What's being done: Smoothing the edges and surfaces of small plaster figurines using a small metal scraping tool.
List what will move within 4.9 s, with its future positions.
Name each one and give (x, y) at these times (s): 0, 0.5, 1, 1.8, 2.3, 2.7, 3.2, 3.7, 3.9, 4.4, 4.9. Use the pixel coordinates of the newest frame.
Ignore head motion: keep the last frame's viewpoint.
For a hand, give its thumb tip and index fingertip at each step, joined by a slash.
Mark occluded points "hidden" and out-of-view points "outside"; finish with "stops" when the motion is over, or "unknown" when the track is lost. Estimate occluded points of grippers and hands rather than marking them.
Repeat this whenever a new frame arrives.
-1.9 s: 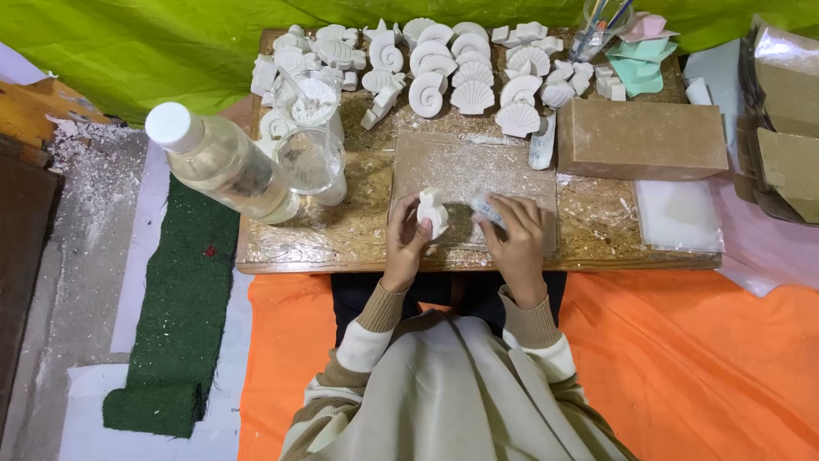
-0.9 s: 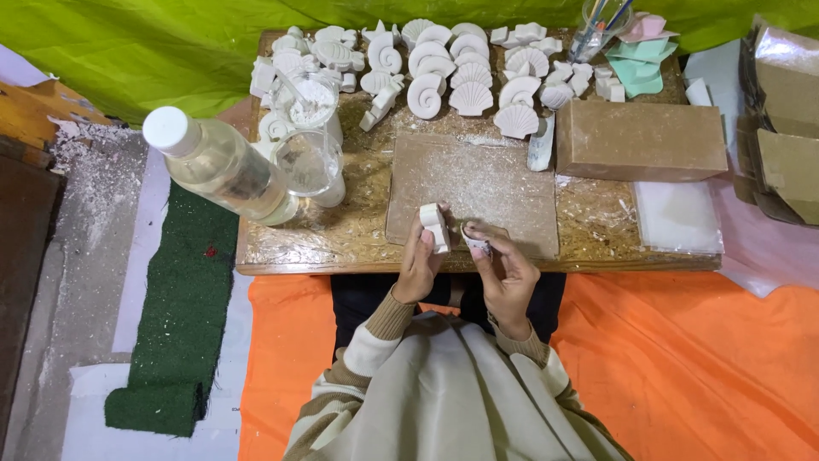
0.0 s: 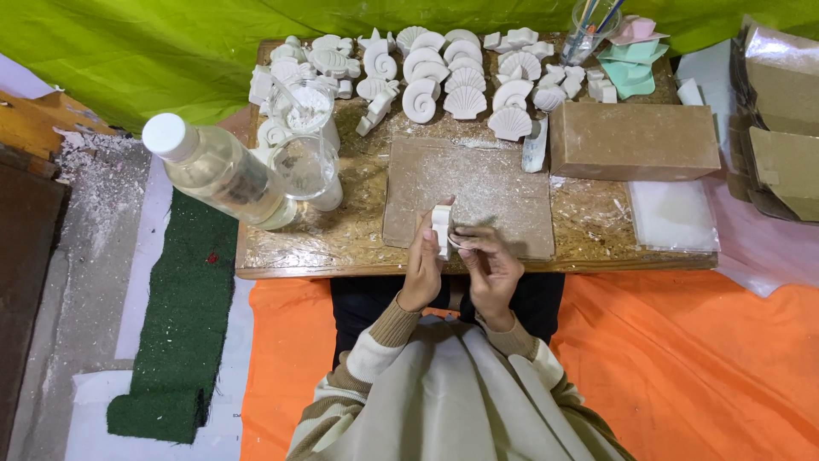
folded gray sandpaper piece: (457, 239) (456, 241) (465, 240) (464, 234) (461, 246) (454, 263) (473, 235) (455, 260) (475, 232) (459, 257) (470, 243)
left hand: (423, 229)/(447, 195) (422, 226)/(450, 198) (407, 235)/(458, 211) (404, 234)/(463, 215) (405, 229)/(466, 223) stops
right hand: (460, 244)/(460, 240) (457, 247)/(458, 249) (464, 246)/(463, 251) (463, 239)/(464, 242) (451, 246)/(445, 256) (448, 270)/(439, 275) (462, 246)/(455, 246) (453, 298)/(442, 271) (471, 259)/(459, 240) (457, 293)/(442, 265) (464, 267)/(453, 249)

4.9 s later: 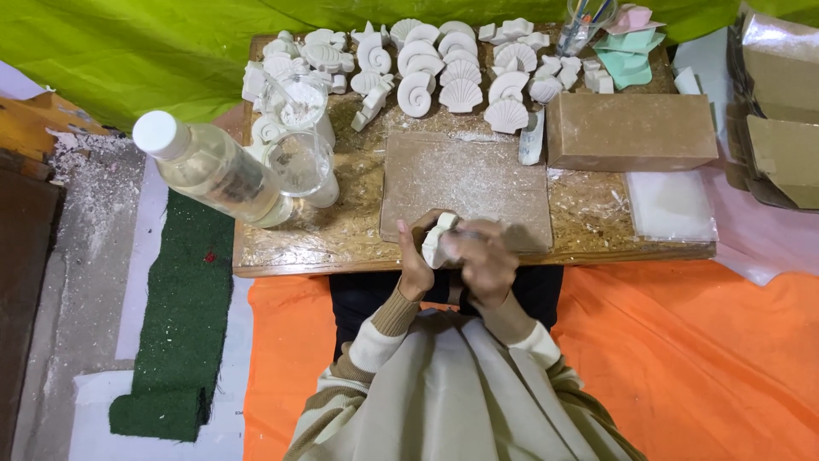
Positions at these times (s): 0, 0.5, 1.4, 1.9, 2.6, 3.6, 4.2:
left hand: (398, 219)/(461, 221) (399, 222)/(460, 225) (432, 229)/(441, 215) (451, 236)/(435, 215) (422, 220)/(448, 220) stops
right hand: (459, 262)/(449, 244) (459, 245)/(450, 245) (467, 256)/(456, 239) (463, 262)/(448, 244) (453, 282)/(438, 258) (452, 272)/(437, 248) (458, 274)/(440, 250)

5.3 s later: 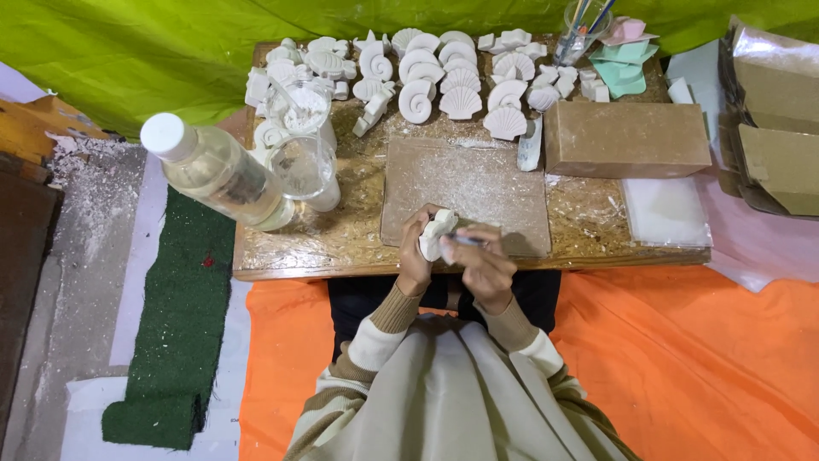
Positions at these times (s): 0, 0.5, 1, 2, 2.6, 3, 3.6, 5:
white plaster fish figurine: (436, 234) (435, 235) (435, 237) (438, 240) (440, 242) (439, 232) (453, 221) (444, 219)
folded gray sandpaper piece: (463, 241) (461, 239) (477, 226) (482, 223) (486, 217) (505, 191) (504, 200) (504, 200)
left hand: (424, 221)/(450, 220) (421, 221)/(448, 220) (422, 223)/(449, 221) (426, 226)/(452, 226) (430, 226)/(455, 223) (428, 217)/(451, 206) (458, 235)/(453, 198) (447, 228)/(431, 207)
right hand: (462, 266)/(446, 249) (460, 264)/(445, 248) (471, 233)/(453, 234) (478, 245)/(462, 229) (481, 224)/(463, 226) (499, 196)/(493, 182) (450, 223)/(466, 204) (465, 224)/(463, 218)

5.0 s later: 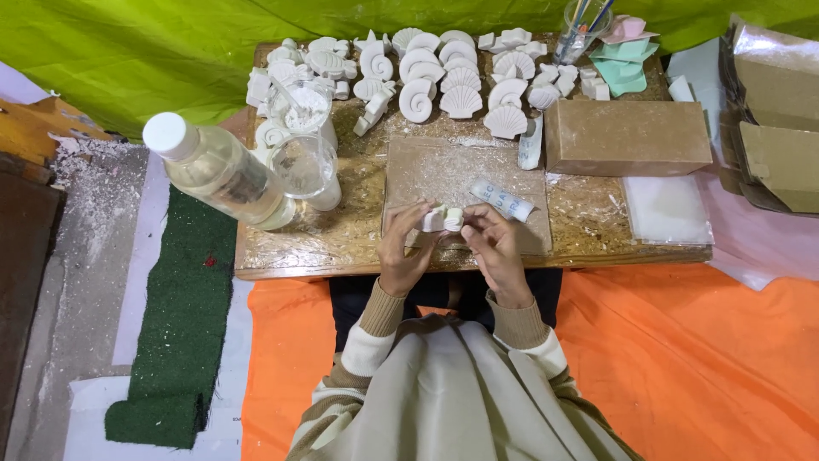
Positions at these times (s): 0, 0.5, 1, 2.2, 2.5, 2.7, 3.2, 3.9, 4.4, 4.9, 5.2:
white plaster fish figurine: (443, 219) (434, 224) (424, 217) (419, 237) stops
folded gray sandpaper piece: (502, 199) (502, 199) (490, 196) (467, 232) (469, 229) (471, 234) stops
left hand: (446, 228)/(430, 207) (439, 227)/(430, 208) (427, 218)/(418, 193) (427, 242)/(411, 226) (426, 244)/(408, 227) (425, 244)/(406, 229) (429, 243)/(408, 231) (431, 242)/(409, 233) (430, 238)/(410, 230) stops
right hand: (464, 224)/(462, 218) (457, 232)/(467, 232) (481, 199)/(486, 185) (471, 240)/(461, 235) (475, 239)/(458, 237) (474, 243)/(455, 246) (479, 238)/(453, 242) stops

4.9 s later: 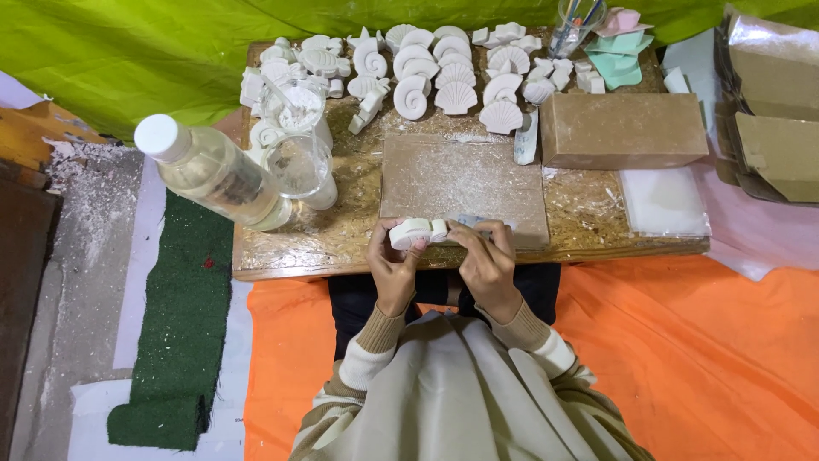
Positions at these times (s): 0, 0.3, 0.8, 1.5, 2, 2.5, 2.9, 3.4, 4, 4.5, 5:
white plaster fish figurine: (417, 232) (417, 230) (419, 230) (419, 232) (417, 233) (416, 233) (413, 231) (420, 232) (430, 245) stops
folded gray sandpaper piece: (471, 224) (472, 226) (475, 225) (474, 225) (469, 228) (471, 229) (468, 229) (480, 199) (487, 217) stops
left hand: (431, 236)/(412, 225) (430, 235)/(411, 223) (432, 233)/(415, 225) (418, 232)/(417, 221) (424, 237)/(409, 228) (425, 237)/(407, 228) (422, 236)/(405, 226) (417, 230)/(418, 225) (426, 243)/(428, 238) (424, 244)/(428, 234) (429, 245)/(422, 226)
right hand: (472, 230)/(447, 234) (475, 233)/(447, 237) (478, 231)/(448, 234) (476, 228)/(467, 222) (480, 233)/(450, 233) (474, 237)/(444, 238) (468, 236)/(440, 238) (480, 205)/(468, 196) (447, 245)/(450, 239) (494, 215)/(477, 232) (460, 240)/(466, 232)

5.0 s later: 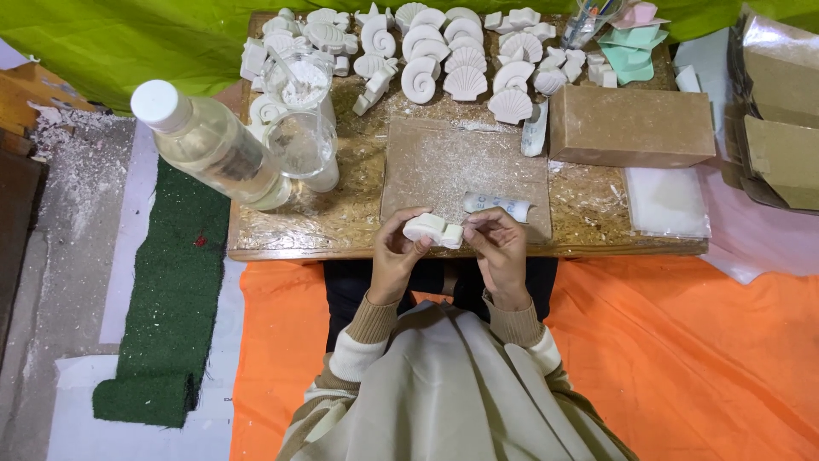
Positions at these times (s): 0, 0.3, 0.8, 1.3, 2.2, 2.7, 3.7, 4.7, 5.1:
folded gray sandpaper piece: (498, 206) (484, 206) (481, 209) (475, 220) (460, 231) (458, 236) (462, 231) stops
left hand: (436, 233)/(429, 213) (420, 226)/(408, 201) (415, 228)/(408, 204) (414, 227)/(407, 202) (434, 225)/(422, 204) (428, 222)/(420, 201) (427, 224)/(428, 206) (410, 218)/(435, 208) (409, 217)/(434, 207)
right hand: (466, 229)/(472, 221) (481, 207)/(481, 202) (487, 215)/(476, 213) (476, 229)/(465, 236) (479, 231)/(449, 236) (478, 237)/(446, 238) (476, 233)/(457, 229) (471, 240)/(458, 259) (466, 245)/(458, 264)

